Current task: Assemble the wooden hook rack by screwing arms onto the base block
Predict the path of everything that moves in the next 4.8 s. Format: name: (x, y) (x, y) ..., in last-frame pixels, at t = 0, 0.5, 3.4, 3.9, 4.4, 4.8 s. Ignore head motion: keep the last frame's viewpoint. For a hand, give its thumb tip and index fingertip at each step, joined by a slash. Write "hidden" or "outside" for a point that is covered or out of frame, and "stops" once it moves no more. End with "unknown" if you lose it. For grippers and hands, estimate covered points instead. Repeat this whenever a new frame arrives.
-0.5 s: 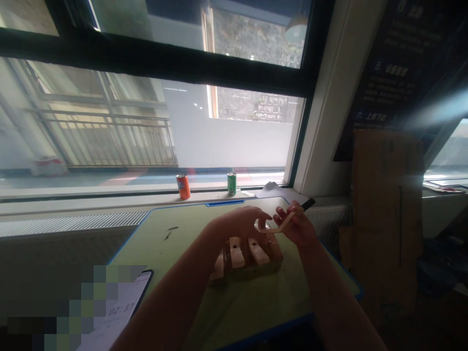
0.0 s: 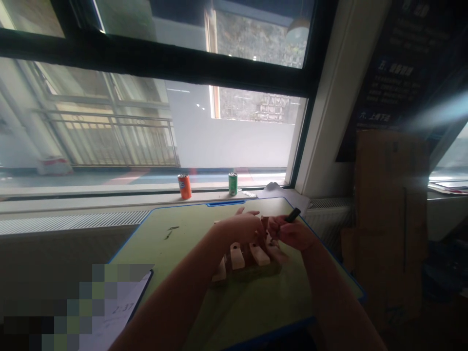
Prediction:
black-handled screwdriver: (288, 219) (276, 217) (286, 222) (290, 220) (290, 218) (288, 212)
right hand: (284, 229)/(287, 229) (267, 221)/(271, 225) (278, 212)/(284, 218) (283, 210)/(288, 216) (285, 207)/(288, 215) (273, 211)/(273, 214)

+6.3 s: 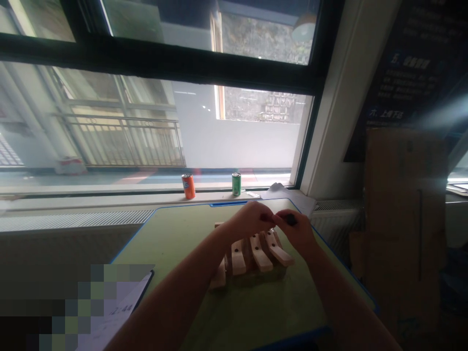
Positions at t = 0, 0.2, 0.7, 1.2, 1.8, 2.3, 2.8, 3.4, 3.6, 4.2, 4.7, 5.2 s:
black-handled screwdriver: (290, 219) (290, 216) (292, 219) (293, 218) (284, 223) (277, 226) (278, 226) (279, 203) (277, 204) (275, 209) (274, 210) (271, 210)
small dark screw: (274, 218) (273, 216) (273, 220) (272, 219) (270, 229) hidden hidden hidden (271, 236) (269, 234) (269, 234) hidden
left hand: (275, 225)/(273, 225) (273, 220)/(272, 222) (271, 223)/(273, 222) (269, 223)/(272, 221) (261, 240)/(270, 236) (259, 244)/(266, 243) (256, 243)/(268, 238) (260, 242)/(270, 233) (259, 241)/(268, 236) (258, 241)/(268, 238) stops
right hand: (275, 218)/(275, 218) (274, 219)/(273, 215) (275, 219)/(274, 216) (276, 218)/(276, 218) (273, 226)/(272, 227) (268, 229)/(270, 232) (269, 229)/(272, 232) (278, 196)/(271, 194) (274, 204)/(271, 196) (275, 204)/(271, 204) (274, 205)/(271, 205) (278, 204)/(269, 206)

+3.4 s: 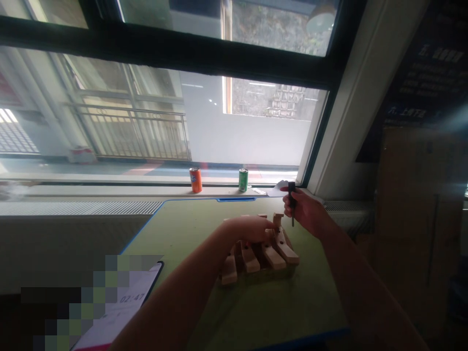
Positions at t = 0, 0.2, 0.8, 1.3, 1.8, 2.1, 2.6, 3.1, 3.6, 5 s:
black-handled screwdriver: (292, 202) (289, 203) (287, 208) stops
right hand: (292, 195)/(284, 192) (286, 202)/(283, 195) (287, 203)/(283, 202) (286, 204)/(282, 203) (290, 202)/(280, 204) (283, 208)/(283, 206) (288, 203)/(283, 197) stops

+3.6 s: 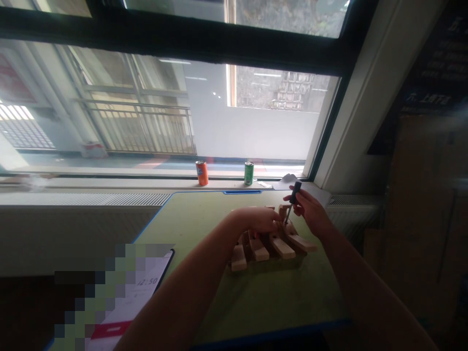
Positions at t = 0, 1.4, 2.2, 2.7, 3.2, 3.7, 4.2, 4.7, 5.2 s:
black-handled screwdriver: (292, 200) (292, 199) (292, 201) (290, 199) (283, 206) (274, 236) (278, 232) (293, 199) (291, 202)
right hand: (297, 193)/(291, 188) (295, 193)/(292, 190) (290, 196)/(293, 195) (290, 198)/(289, 194) (293, 197)/(288, 194) (289, 227)/(279, 226) (285, 237)/(276, 229) (292, 204)/(288, 197) (290, 207)/(287, 205)

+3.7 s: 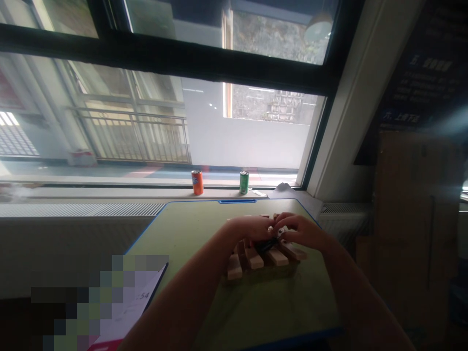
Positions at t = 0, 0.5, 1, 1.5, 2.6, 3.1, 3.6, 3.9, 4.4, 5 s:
black-handled screwdriver: (269, 245) (272, 241) (286, 208) stops
right hand: (283, 236)/(274, 235) (279, 246)/(271, 238) (285, 213)/(282, 207) (284, 216)/(281, 214) (285, 217)/(282, 215) (283, 218)/(281, 216) (287, 209)/(282, 205) (281, 212)/(285, 210) (285, 209)/(285, 207) (284, 209)/(288, 206)

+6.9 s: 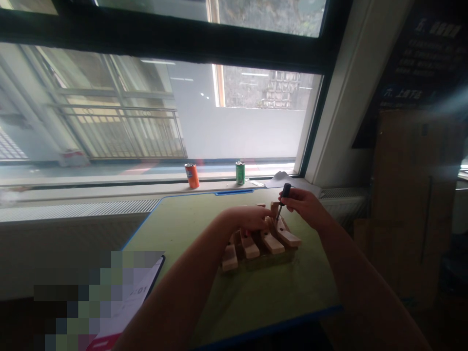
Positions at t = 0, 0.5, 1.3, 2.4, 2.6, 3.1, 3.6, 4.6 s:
black-handled screwdriver: (282, 201) (281, 200) (281, 200) (295, 204) stops
left hand: (270, 230)/(279, 222) (270, 228)/(276, 225) (269, 227)/(278, 223) (282, 211)/(282, 206) (279, 211)/(279, 206) (278, 218)/(283, 211) (280, 227)/(285, 227) (287, 229)/(289, 227)
right hand: (282, 201)/(281, 198) (282, 197)/(277, 192) (279, 199)/(275, 194) (291, 197)/(290, 204) stops

